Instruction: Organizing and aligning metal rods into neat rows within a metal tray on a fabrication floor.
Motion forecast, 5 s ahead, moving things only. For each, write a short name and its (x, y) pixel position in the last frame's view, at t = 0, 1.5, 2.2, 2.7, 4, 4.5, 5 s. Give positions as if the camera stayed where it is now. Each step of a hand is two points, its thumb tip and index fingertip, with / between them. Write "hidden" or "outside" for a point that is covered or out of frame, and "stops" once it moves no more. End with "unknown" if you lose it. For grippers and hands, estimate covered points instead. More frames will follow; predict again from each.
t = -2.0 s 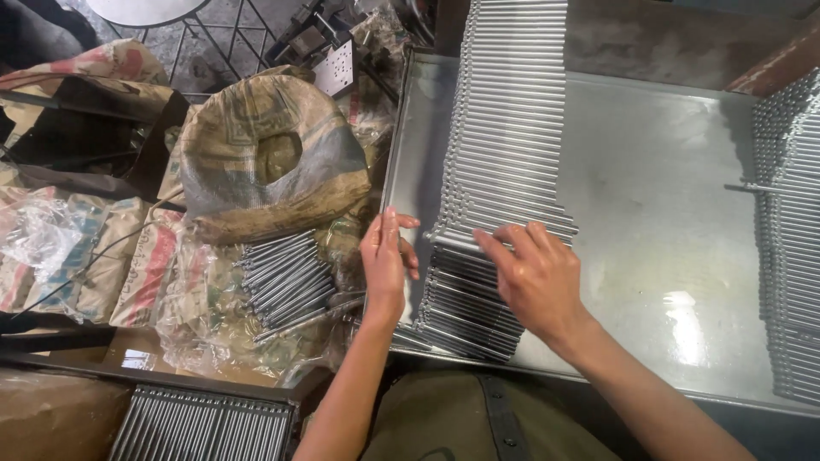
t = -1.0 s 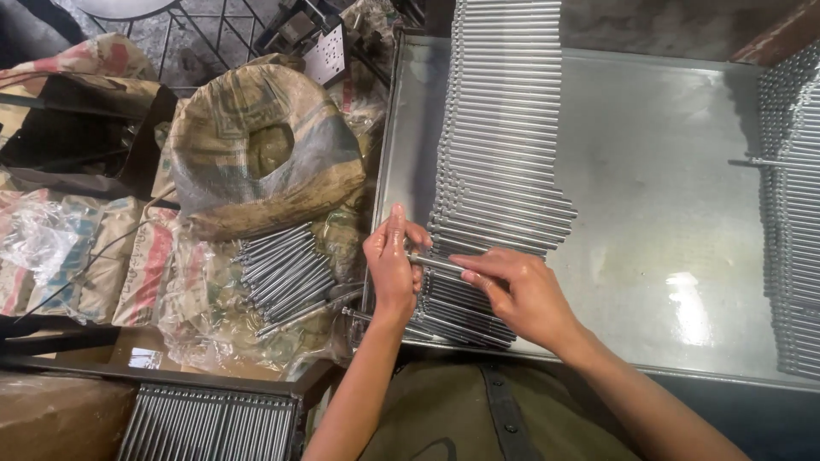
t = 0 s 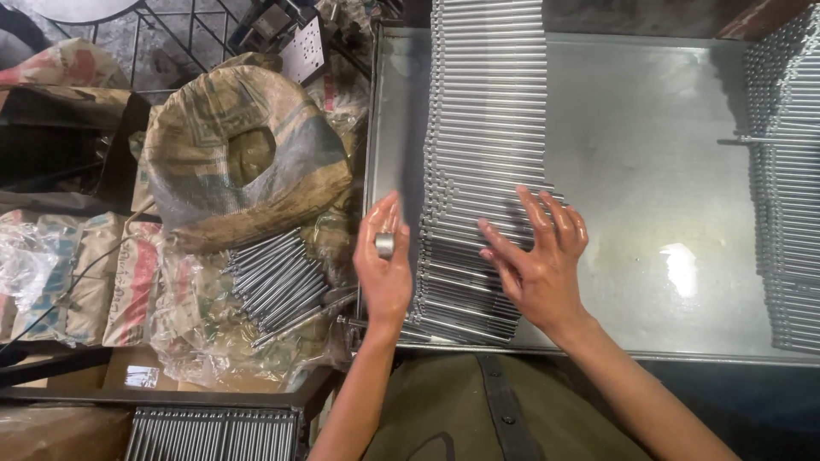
small metal ring gauge: (384, 245) (402, 203) (424, 247) (400, 206) hidden hidden (344, 214)
left hand: (405, 226)/(391, 194) (430, 192)/(397, 154) (449, 239)/(422, 204) (426, 191)/(392, 155) unknown
right hand: (483, 249)/(480, 224) (511, 229)/(531, 178) (523, 228)/(545, 196) (567, 183)/(575, 146) (783, 143)/outside (808, 122)/outside (737, 142)/(760, 112)

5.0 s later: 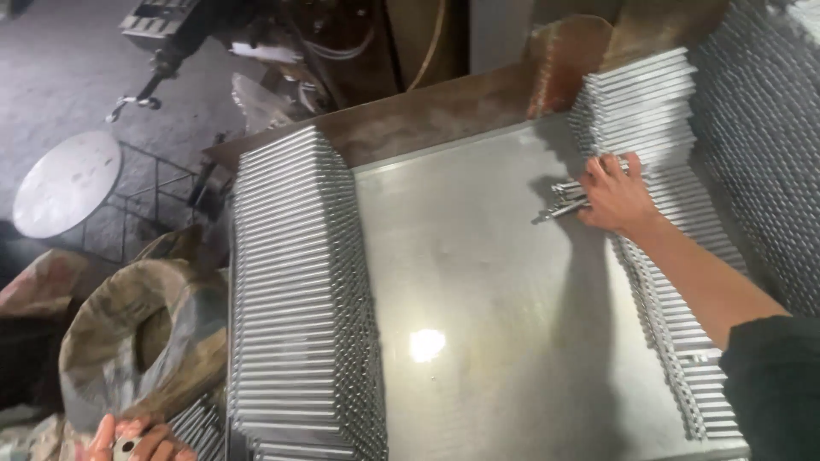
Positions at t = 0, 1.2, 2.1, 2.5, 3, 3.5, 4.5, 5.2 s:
small metal ring gauge: (126, 448) (123, 442) hidden hidden hidden hidden hidden (142, 390)
handful of steel rods: (579, 196) (513, 255) (283, 330) (282, 330) (280, 335) (278, 333) (263, 357) (224, 393)
left hand: (103, 425)/(125, 440) (92, 423)/(116, 426) (166, 318)/(201, 346) (146, 308)/(195, 313) (151, 326)/(196, 348) (142, 324)/(195, 340) (134, 344)/(179, 362) (114, 352)/(151, 370)
right hand: (582, 212)/(589, 181) (483, 259)/(486, 254) (309, 354)/(298, 339) (335, 338)/(283, 311) (284, 361)/(286, 359) (308, 358)/(290, 335) (298, 382)/(274, 365) (262, 406)/(223, 406)

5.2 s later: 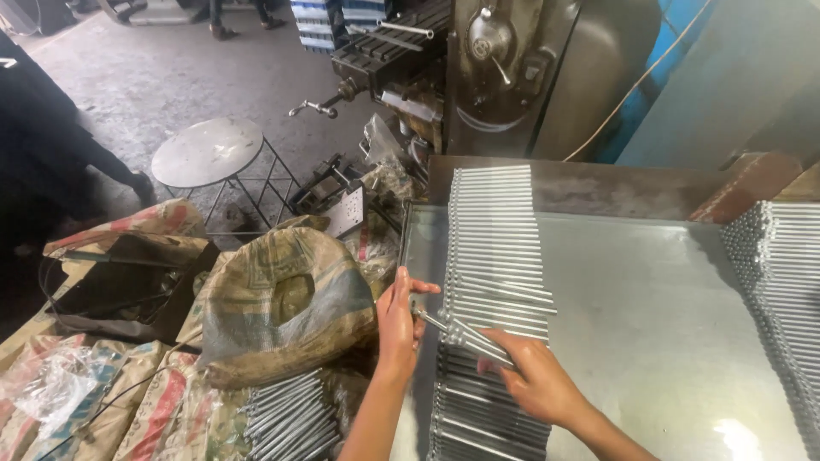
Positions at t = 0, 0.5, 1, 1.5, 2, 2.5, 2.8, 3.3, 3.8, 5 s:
small metal ring gauge: (415, 310) hidden hidden hidden hidden (435, 306) (439, 323) (434, 317) (450, 311) (393, 287)
handful of steel rods: (474, 339) (490, 337) (475, 347) (482, 332) (477, 343) (483, 326) (472, 340) (466, 336) (488, 330) (468, 333)
left hand: (406, 269)/(426, 296) (406, 280)/(427, 305) (432, 288)/(447, 321) (417, 276)/(438, 305) (437, 289)/(454, 321) (421, 278)/(444, 302) (432, 283)/(450, 315) (403, 295)/(458, 289) (388, 298)/(428, 287) (419, 292)/(442, 307)
right hand: (506, 362)/(477, 349) (542, 349)/(510, 320) (512, 367)/(485, 336) (533, 346)/(497, 315) (502, 357)/(479, 339) (489, 339)/(486, 322) (481, 344)/(471, 334) (479, 342)/(465, 328) (494, 333)/(487, 324) (477, 348)/(461, 330)

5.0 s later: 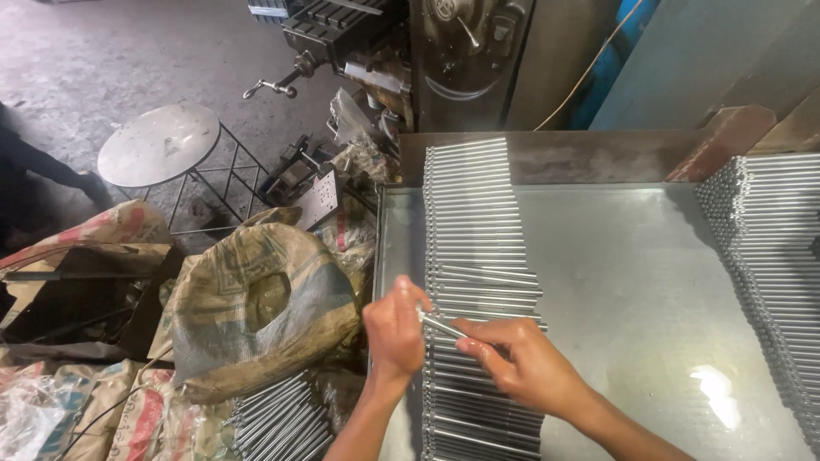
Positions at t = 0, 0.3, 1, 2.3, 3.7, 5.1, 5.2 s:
small metal ring gauge: (367, 286) (352, 282) (419, 209) (429, 157) (333, 343) (391, 331) (414, 319)
handful of steel rods: hidden hidden hidden hidden (771, 182) (609, 278) (606, 280)
left hand: (396, 292)/(421, 304) (346, 257)/(361, 273) (438, 207)/(418, 182) (445, 160)/(422, 139) (319, 309)/(346, 320) (378, 297)/(403, 315) (398, 283)/(422, 304)
right hand: (461, 346)/(444, 327) (477, 330)/(468, 294) (462, 221)/(452, 198) (488, 140)/(508, 110) (768, 180)/(804, 155) (604, 289)/(599, 289) (599, 297)/(596, 297)

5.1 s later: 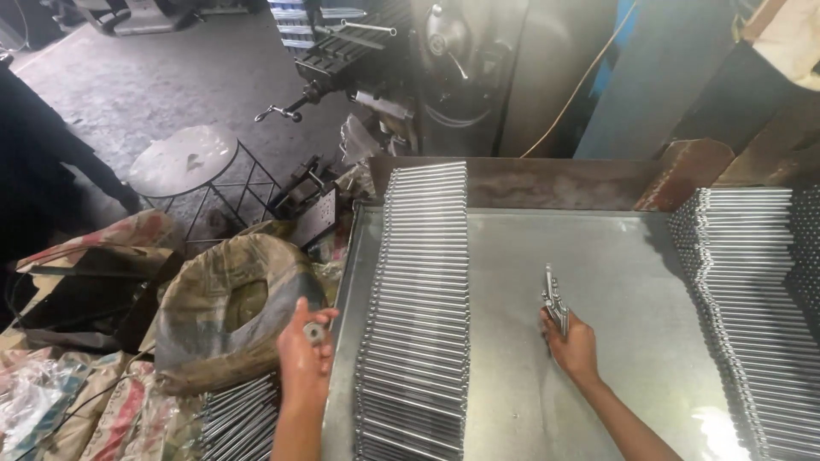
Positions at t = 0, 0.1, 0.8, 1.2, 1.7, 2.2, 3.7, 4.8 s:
small metal ring gauge: (314, 333) (334, 324) hidden hidden hidden hidden hidden hidden
handful of steel rods: (555, 305) (545, 306) (423, 330) (412, 319) (413, 314) (408, 311) (402, 312) (396, 305)
left hand: (307, 302)/(326, 320) (323, 290)/(344, 311) (377, 274)/(392, 313) (353, 264)/(376, 293) (370, 272)/(382, 309) (347, 267)/(372, 294) (334, 267)/(366, 291) (344, 272)/(370, 294)
right hand: (547, 315)/(547, 316) (535, 321)/(536, 322) (423, 349)/(429, 353) (443, 333)/(422, 313) (406, 334)/(403, 332) (452, 326)/(416, 299) (453, 321)/(414, 302) (432, 326)/(403, 295)

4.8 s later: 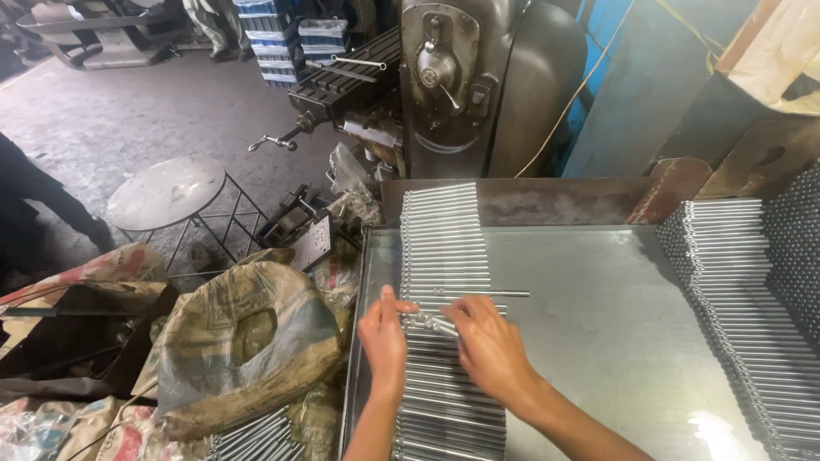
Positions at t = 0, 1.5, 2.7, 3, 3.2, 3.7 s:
small metal ring gauge: hidden hidden (382, 308) (400, 284) (397, 253) (397, 220)
single steel rod: (482, 293) (482, 293) (473, 282) (468, 264) (462, 228) (461, 205)
left hand: (386, 292)/(412, 313) (395, 291)/(411, 322) (403, 300)/(392, 278) (419, 274)/(400, 250) (414, 244)/(395, 222) (414, 219)/(397, 203)
right hand: (473, 341)/(442, 312) (427, 362)/(415, 334) (464, 318)/(453, 294) (467, 310)/(453, 284) (458, 268)/(445, 244) (461, 229)/(498, 184)

